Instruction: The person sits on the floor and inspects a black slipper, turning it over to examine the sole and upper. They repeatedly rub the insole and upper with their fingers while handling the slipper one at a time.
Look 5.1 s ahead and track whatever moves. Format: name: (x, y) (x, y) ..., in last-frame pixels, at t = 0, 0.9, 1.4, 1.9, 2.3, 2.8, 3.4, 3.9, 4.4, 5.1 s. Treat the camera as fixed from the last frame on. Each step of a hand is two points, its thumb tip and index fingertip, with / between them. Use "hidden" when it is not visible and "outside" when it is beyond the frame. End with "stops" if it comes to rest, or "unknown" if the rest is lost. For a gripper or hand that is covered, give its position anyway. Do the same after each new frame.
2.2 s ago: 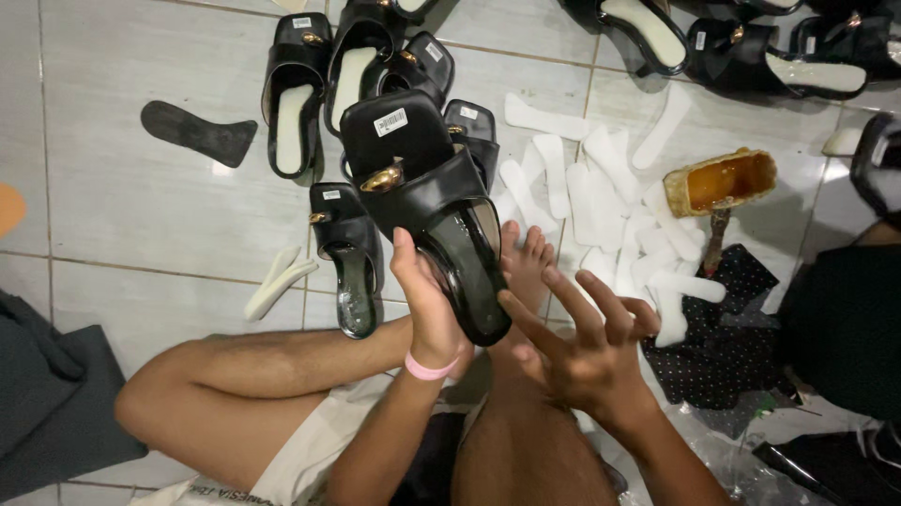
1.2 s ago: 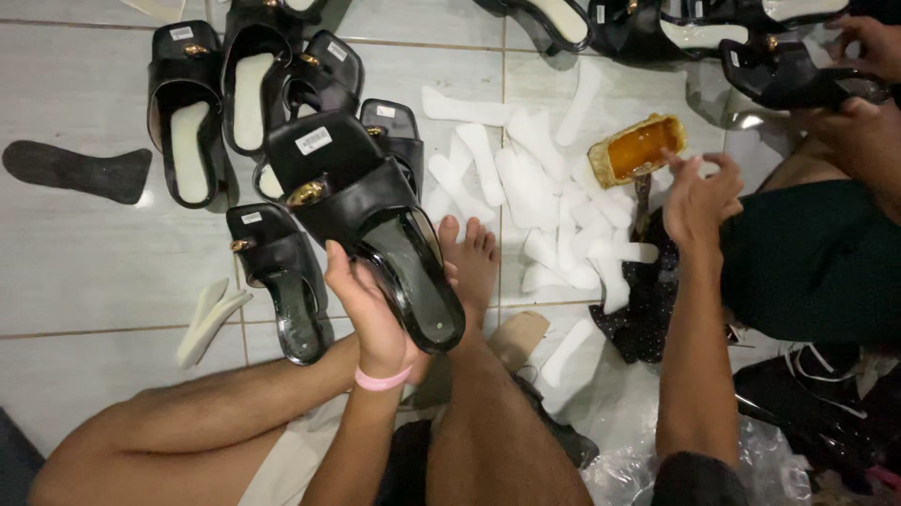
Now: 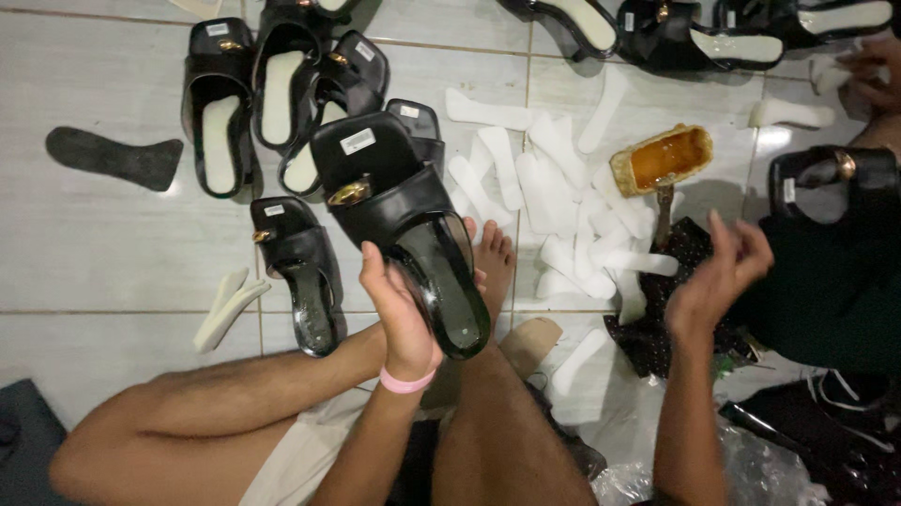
black slipper with gold ornament: (401, 229) (312, 204) (281, 200) (261, 196) (277, 200) (277, 204) (292, 209) (286, 206) (275, 199) (276, 199)
left hand: (362, 246)/(450, 229) (275, 246)/(370, 213) (243, 247)/(350, 207) (227, 244)/(342, 207) (245, 252)/(351, 209) (245, 256)/(353, 208) (267, 266)/(359, 213) (263, 262)/(349, 216) (238, 249)/(342, 205) (236, 245)/(348, 203)
right hand: (712, 248)/(714, 212) (465, 334)/(446, 293) (438, 326)/(415, 274) (438, 331)/(420, 282) (435, 317)/(412, 266) (450, 324)/(430, 281) (457, 313)/(429, 272) (455, 313)/(432, 279) (489, 312)/(464, 275) (472, 330)/(446, 296)

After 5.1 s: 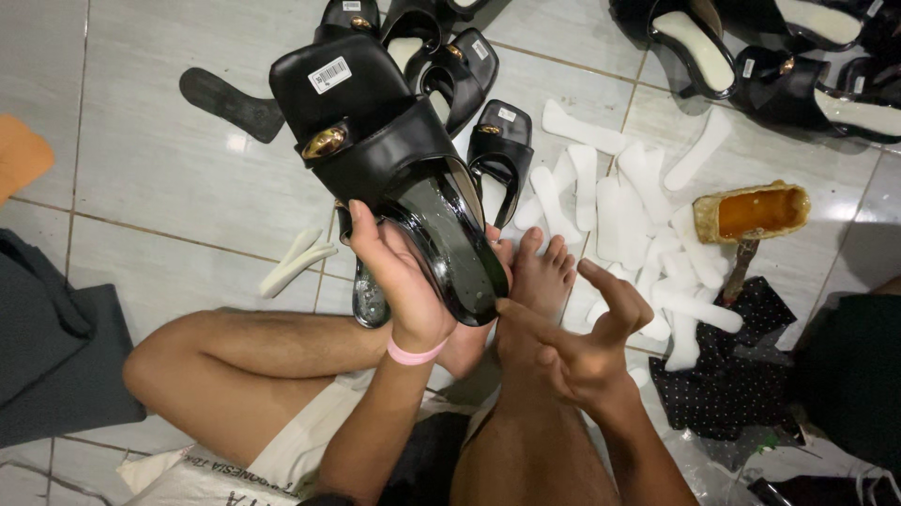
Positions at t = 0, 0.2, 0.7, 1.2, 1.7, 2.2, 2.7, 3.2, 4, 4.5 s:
black slipper with gold ornament: (390, 171) (394, 178) (424, 195) (428, 197) (439, 204) (439, 203) (434, 198) (434, 190) (432, 185) (435, 173)
left hand: (347, 206)/(450, 190) (357, 215)/(458, 198) (397, 241)/(467, 205) (402, 245)/(464, 209) (414, 252)/(452, 209) (413, 246)/(452, 206) (407, 240)/(466, 205) (407, 231)/(465, 203) (395, 220)/(464, 190) (396, 205)/(471, 188)
right hand: (538, 338)/(516, 300) (525, 318)/(507, 280) (505, 260)/(489, 220) (520, 279)/(493, 233) (497, 253)/(485, 228) (497, 251)/(492, 227) (491, 266)/(489, 226) (515, 299)/(505, 257) (511, 288)/(508, 253) (522, 326)/(514, 282)

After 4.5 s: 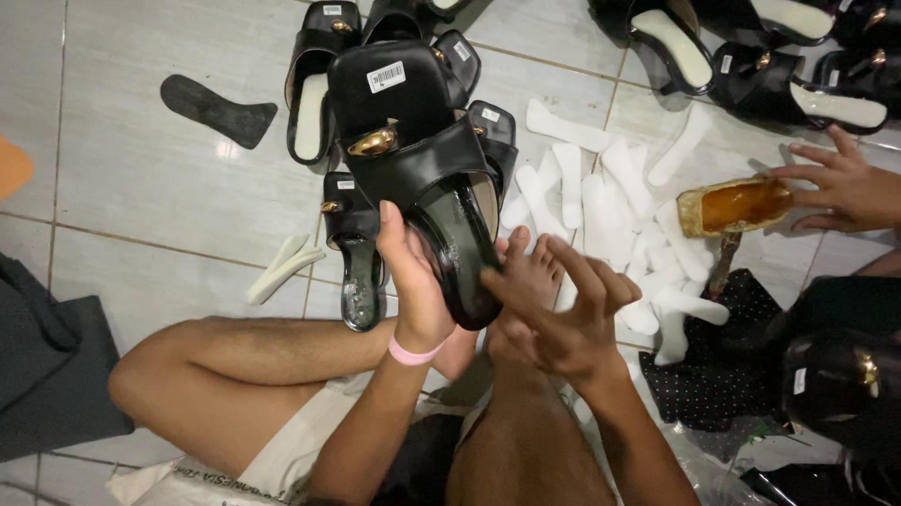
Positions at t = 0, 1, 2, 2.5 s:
black slipper with gold ornament: (417, 174) (494, 270) (504, 250) (493, 253)
left hand: (379, 207)/(454, 189) (431, 263)/(505, 234) (441, 249)/(500, 217) (434, 249)/(494, 218)
right hand: (508, 325)/(499, 281) (773, 212)/(763, 222) (649, 349)/(566, 289) (546, 287)/(513, 260)

